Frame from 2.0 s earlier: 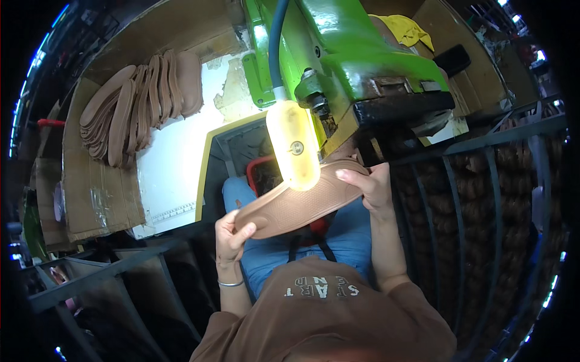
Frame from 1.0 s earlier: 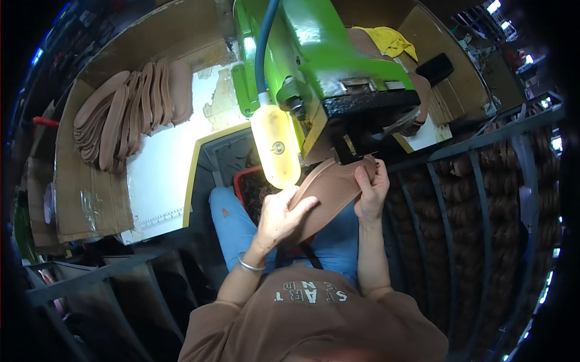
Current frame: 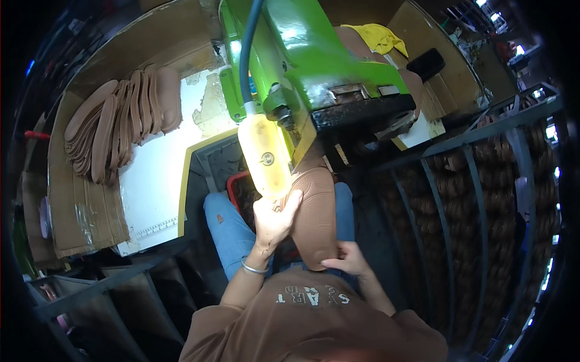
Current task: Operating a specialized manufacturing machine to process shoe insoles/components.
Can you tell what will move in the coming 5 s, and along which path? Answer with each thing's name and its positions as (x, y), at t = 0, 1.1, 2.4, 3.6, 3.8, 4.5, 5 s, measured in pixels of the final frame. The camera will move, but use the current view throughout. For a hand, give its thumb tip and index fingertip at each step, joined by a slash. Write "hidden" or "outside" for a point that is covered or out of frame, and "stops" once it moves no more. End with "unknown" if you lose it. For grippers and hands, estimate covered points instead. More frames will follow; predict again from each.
brown shoe insole: (314, 217) (339, 181) (304, 222) hidden hidden hidden hidden
brown shoe insole: (103, 138) (103, 138) (103, 138) (309, 228) (319, 209) (340, 185) (280, 210)
left hand: (299, 194)/(295, 183) (302, 195)/(295, 178) (285, 206)/(273, 191) (313, 215)/(303, 187) (324, 184)/(317, 182) (304, 192)/(299, 179) (236, 222)/(232, 207)
right hand: (325, 263)/(321, 249) (386, 136)/(384, 132) (299, 185)/(311, 177) (319, 251)/(317, 230) (311, 249)/(311, 234) (392, 157)/(385, 149) (331, 172)/(330, 158)

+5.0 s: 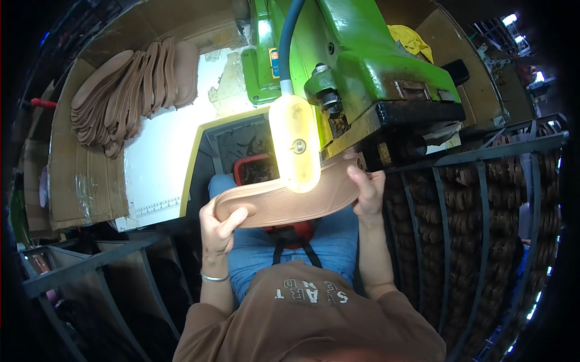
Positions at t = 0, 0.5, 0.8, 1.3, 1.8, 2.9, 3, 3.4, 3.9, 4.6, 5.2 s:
brown shoe insole: (290, 201) (313, 209) (334, 213) (352, 195) (363, 186) (335, 194) (357, 186) (337, 193) (298, 206) (327, 217) (325, 219)
left hand: (245, 209)/(242, 193) (322, 185)/(317, 176) (326, 184)/(326, 177) (307, 195)/(302, 177) (330, 180)/(326, 174) (292, 205)/(286, 196) (319, 187)/(308, 175) (287, 188)/(278, 174) (276, 236)/(267, 230) (310, 203)/(306, 195) (319, 199)/(315, 188)
right hand: (351, 168)/(350, 154) (323, 180)/(330, 163) (325, 262)/(323, 246) (404, 194)/(403, 187) (414, 185)/(409, 178) (394, 169)/(391, 162) (418, 170)/(411, 167) (398, 166)/(394, 168) (310, 177)/(325, 170) (315, 179)/(322, 172) (337, 178)/(340, 174)

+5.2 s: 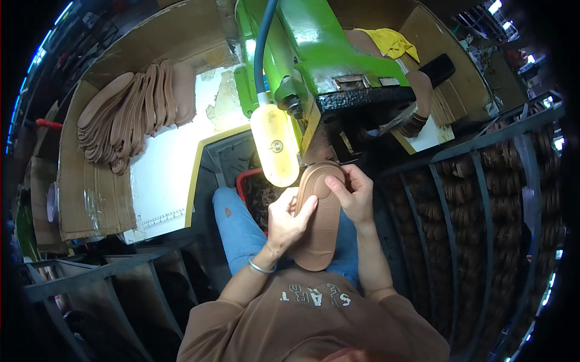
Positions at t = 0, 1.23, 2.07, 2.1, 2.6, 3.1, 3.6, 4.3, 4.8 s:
brown shoe insole: (318, 217) (350, 188) (388, 194) (395, 179) (395, 83) stops
brown shoe insole: hidden hidden hidden hidden (165, 105) (318, 224) (326, 213) (322, 179) (287, 203)
left hand: (314, 200)/(310, 191) (308, 197)/(299, 184) (171, 131)/(167, 132) (163, 125)/(155, 125) (152, 141)/(142, 136) (267, 214)/(276, 204) (322, 178)/(320, 172) (285, 197)/(278, 182) (252, 246)/(253, 230)
right hand: (328, 179)/(332, 175) (401, 193)/(398, 180) (412, 209)/(410, 196) (415, 212)/(414, 201) (403, 103)/(389, 96) (329, 236)/(316, 219) (318, 254)/(319, 235) (384, 167)/(388, 157) (321, 178)/(323, 156)

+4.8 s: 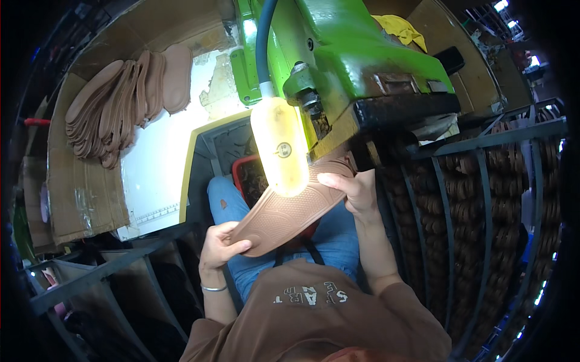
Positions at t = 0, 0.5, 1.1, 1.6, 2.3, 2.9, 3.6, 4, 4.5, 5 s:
brown shoe insole: (290, 208) (323, 220) (342, 189) (269, 206) (375, 186) (443, 86) stops
brown shoe insole: (177, 78) (177, 78) (177, 78) (177, 78) (177, 78) (184, 80) (330, 210) (344, 204) (330, 182) (276, 210)
left hand: (249, 244)/(250, 227) (308, 191)/(302, 176) (298, 184)/(294, 168) (219, 217)/(209, 213) (255, 149)/(243, 139) (186, 100)/(165, 100) (336, 185)/(332, 177) (318, 186)/(314, 173) (285, 193)/(281, 177) (235, 239)/(233, 223)
right hand: (325, 176)/(328, 152) (329, 256)/(328, 239) (395, 144)/(395, 137) (310, 178)/(317, 156) (419, 164)/(431, 151) (432, 101)/(446, 101) (315, 240)/(317, 223) (375, 230)/(378, 212) (387, 147)/(383, 137) (320, 173)/(319, 161)

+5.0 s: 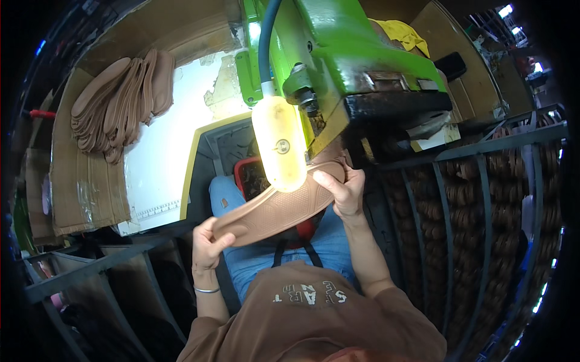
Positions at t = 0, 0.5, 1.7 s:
brown shoe insole: (276, 208) (321, 213) (321, 205)
left hand: (235, 236)/(234, 221) (322, 179)/(317, 174) (326, 175)/(322, 180)
right hand: (320, 174)/(320, 162) (317, 228)/(318, 207) (300, 257)/(296, 239)

